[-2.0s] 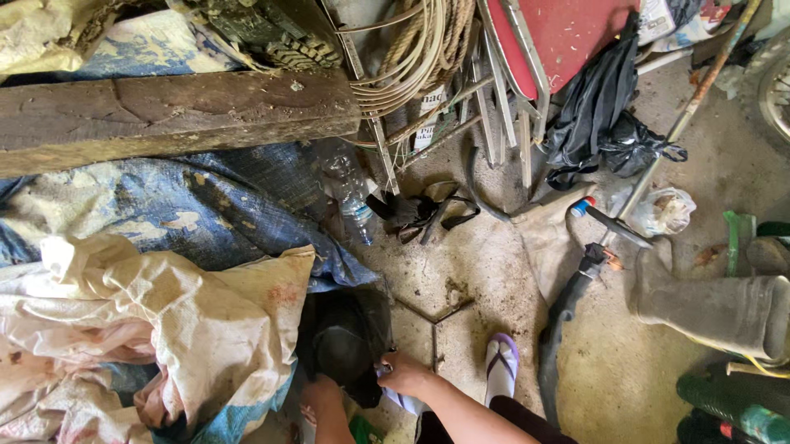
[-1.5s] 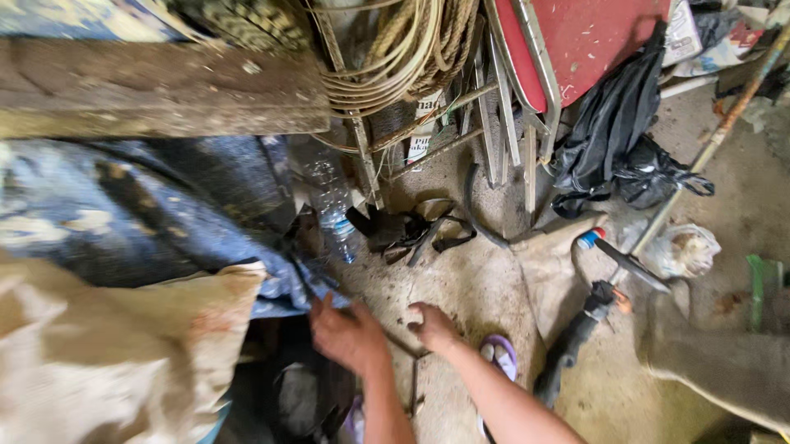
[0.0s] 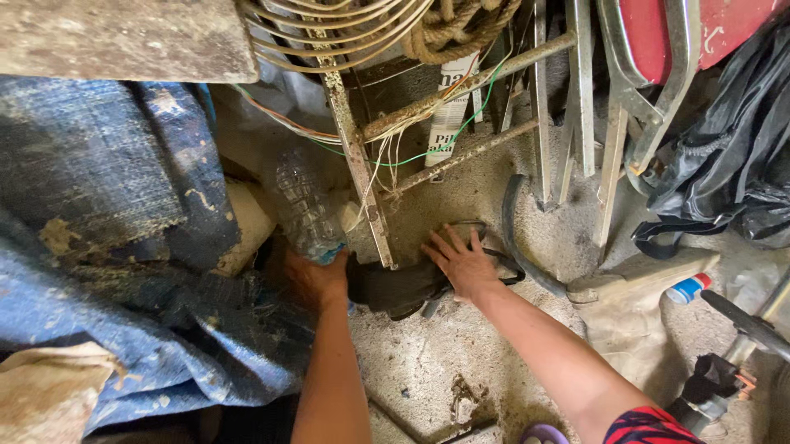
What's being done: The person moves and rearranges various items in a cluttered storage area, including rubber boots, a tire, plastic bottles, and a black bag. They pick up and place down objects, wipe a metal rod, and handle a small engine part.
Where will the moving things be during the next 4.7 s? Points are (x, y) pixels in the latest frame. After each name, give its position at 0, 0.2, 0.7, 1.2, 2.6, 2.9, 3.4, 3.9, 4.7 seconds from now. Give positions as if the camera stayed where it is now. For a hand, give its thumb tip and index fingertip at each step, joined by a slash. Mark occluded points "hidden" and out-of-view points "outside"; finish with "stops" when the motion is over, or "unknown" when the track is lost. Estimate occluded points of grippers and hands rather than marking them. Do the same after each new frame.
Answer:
clear plastic bottle with blue cap: (305, 206) (305, 223) (372, 239) (362, 253) hidden hidden hidden hidden hidden
black strapped cloth piece: (407, 284) (413, 307) (427, 331) (432, 366) hidden hidden hidden hidden hidden
left hand: (347, 250)/(290, 246) (344, 260)/(289, 265) (379, 288)/(333, 299) (391, 318)/(345, 324) unknown
right hand: (464, 287)/(427, 245) (467, 295)/(436, 267) (456, 329)/(453, 300) (460, 335)/(447, 314) unknown

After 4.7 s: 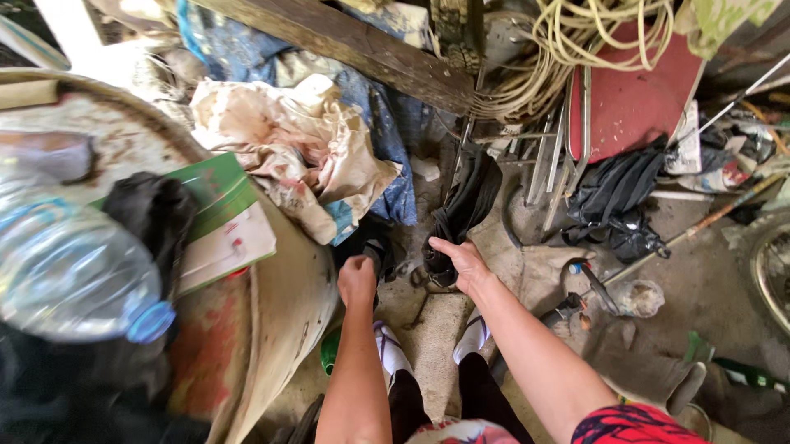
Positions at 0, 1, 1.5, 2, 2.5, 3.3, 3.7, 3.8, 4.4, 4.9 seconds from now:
black strapped cloth piece: (462, 212) (396, 293) (395, 292) (389, 283) (398, 297) hidden hidden hidden hidden hidden
open black trash bag: (374, 250) (365, 276) (372, 279) (374, 278) (380, 278) (390, 289) (397, 295) (395, 296) (390, 293) (401, 298)
left hand: (368, 259)/(365, 258) (351, 290)/(342, 289) (356, 292)/(351, 285) (363, 293)/(354, 288) (358, 288)/(352, 288) (366, 310)/(359, 311) (386, 315)/(372, 308) (391, 317)/(378, 311) (410, 326)/(397, 337) (420, 293)/(415, 291)
right hand: (433, 241)/(430, 244) (398, 332)/(398, 319) (396, 332)/(400, 325) (400, 303)/(409, 291) (403, 291)/(404, 296) (406, 303)/(421, 286) (422, 315)/(432, 302) (426, 314)/(436, 300) (419, 317)/(426, 311) (446, 314)/(445, 312)

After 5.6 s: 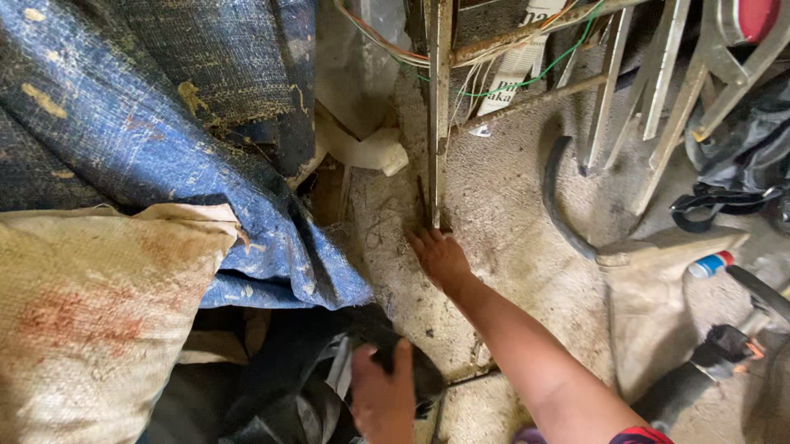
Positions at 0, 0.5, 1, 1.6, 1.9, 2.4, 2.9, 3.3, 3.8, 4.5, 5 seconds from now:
open black trash bag: (323, 382) (270, 355) (217, 374) (217, 374) (217, 374) (217, 374) (217, 374) (217, 374) (217, 374) (217, 374) hidden
short rusty metal tool: (432, 231) (406, 262) (466, 269) hidden hidden hidden hidden hidden hidden hidden hidden
left hand: (403, 340)/(366, 349) (392, 323)/(363, 343) (389, 333)/(380, 352) unknown
right hand: (424, 254)/(406, 226) (424, 279)/(410, 262) (470, 306)/(461, 274) unknown

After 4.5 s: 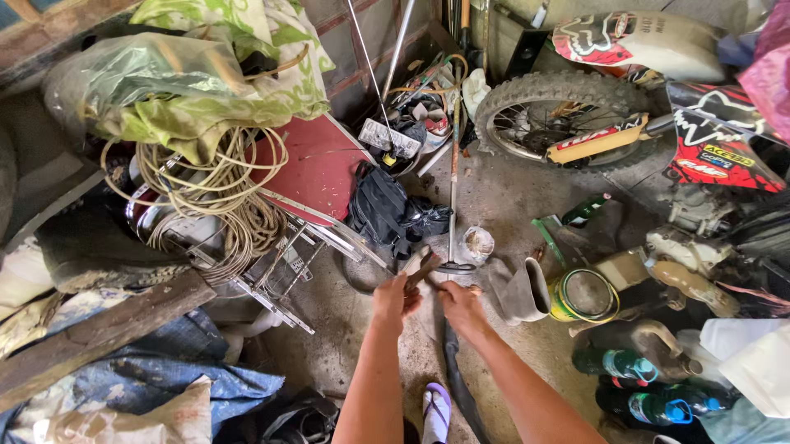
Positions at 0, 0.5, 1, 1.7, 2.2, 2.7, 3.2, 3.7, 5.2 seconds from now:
short rusty metal tool: (422, 271) (429, 214) (392, 201) (403, 207) (409, 208) (414, 178) (445, 171) (495, 176) hidden
black fabric bag: (377, 210) (377, 210) (363, 204) (358, 206) (369, 204) (404, 181) (422, 180) (462, 213) (469, 187)
left hand: (402, 273)/(410, 283) (391, 210)/(392, 219) (352, 195)/(339, 197) (350, 196)/(336, 194) (368, 213)/(360, 210) (404, 195)/(395, 196) (439, 192)/(427, 188) (462, 181)/(442, 157) (452, 166)/(445, 172)
right hand: (443, 294)/(437, 294) (432, 226)/(426, 226) (394, 206)/(388, 210) (403, 216)/(401, 222) (405, 216)/(403, 221) (402, 184)/(406, 200) (426, 182)/(446, 194) (484, 205)/(487, 209) (488, 162)/(493, 145)

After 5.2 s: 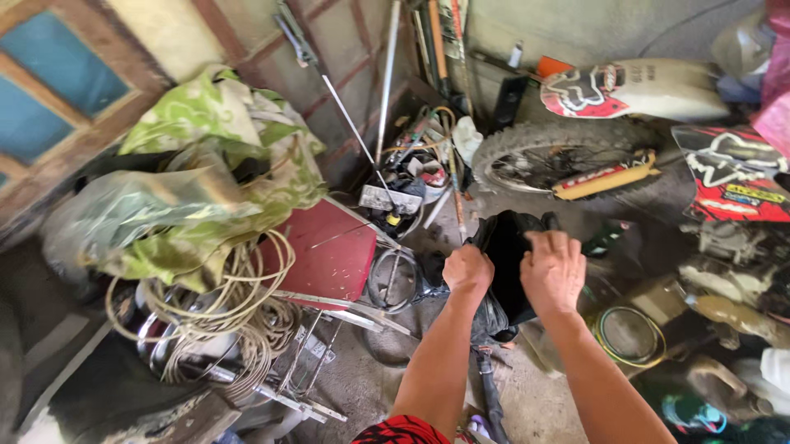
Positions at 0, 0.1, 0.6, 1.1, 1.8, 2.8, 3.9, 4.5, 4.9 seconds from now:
black fabric bag: (506, 274) (499, 268) (473, 267) (444, 310) (398, 324) (209, 229) (136, 303) (84, 329) (84, 329)
left hand: (484, 255)/(476, 259) (474, 253)/(467, 258) (438, 270)/(429, 271) (412, 338)/(406, 336) (338, 327)/(334, 316) outside outside/(21, 340) (108, 276)/(61, 277) (304, 263)/(285, 247)
right hand: (528, 256)/(529, 236) (524, 261)/(536, 223) (508, 243)/(538, 220) (428, 288)/(434, 291) (345, 326)/(352, 319) (143, 348)/(153, 319) (65, 349)/(76, 321) (228, 318)/(243, 288) (367, 336)/(378, 322)

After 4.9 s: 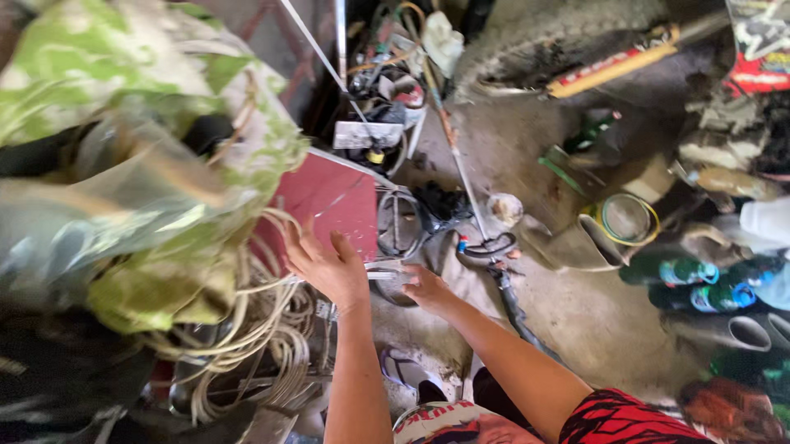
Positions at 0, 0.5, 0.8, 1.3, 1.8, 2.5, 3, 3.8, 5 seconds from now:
tied black plastic bag: (441, 206) (441, 206) (441, 206) (441, 206) (428, 182) (467, 162) (523, 146) (521, 235) (301, 438)
left hand: (333, 233)/(304, 219) (410, 244)/(402, 237) (436, 227)/(427, 224) (412, 232)/(401, 231) (411, 237)/(408, 239) (434, 159)/(433, 166) (413, 99)/(417, 105) (463, 156)/(453, 144) (267, 279)/(274, 277)
right hand: (403, 287)/(406, 269) (448, 273)/(450, 261) (458, 243)/(462, 231) (440, 224)/(455, 210) (445, 214)/(443, 214) (469, 162)/(466, 162) (544, 89)/(541, 86) (468, 146)/(460, 136) (316, 314)/(285, 278)

